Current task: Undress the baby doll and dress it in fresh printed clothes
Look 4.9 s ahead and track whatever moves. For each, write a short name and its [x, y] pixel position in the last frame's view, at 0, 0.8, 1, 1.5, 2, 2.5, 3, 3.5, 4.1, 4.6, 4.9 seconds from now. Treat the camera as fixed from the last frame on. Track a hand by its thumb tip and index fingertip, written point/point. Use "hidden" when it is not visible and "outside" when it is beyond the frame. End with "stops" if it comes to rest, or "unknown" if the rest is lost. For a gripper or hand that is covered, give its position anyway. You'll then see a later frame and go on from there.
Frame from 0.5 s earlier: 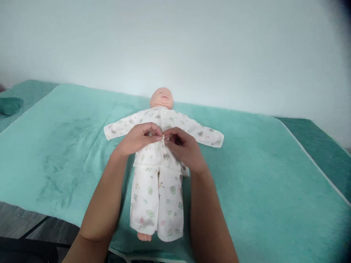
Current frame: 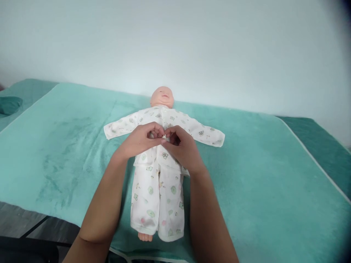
left hand: [166, 140]/[163, 138] [157, 140]/[160, 143] [154, 137]/[154, 140] [151, 128]/[153, 132] [153, 159]/[157, 165] [135, 123]/[137, 122] [113, 137]/[107, 126] [102, 134]/[104, 125] [113, 132]/[111, 123] stops
right hand: [163, 141]/[165, 138] [173, 135]/[174, 138] [165, 163]/[172, 159] [178, 156]/[177, 160] [167, 156]/[164, 158] [170, 139]/[172, 124] [216, 138]/[224, 135] [217, 135]/[220, 130] [202, 134]/[203, 127] stops

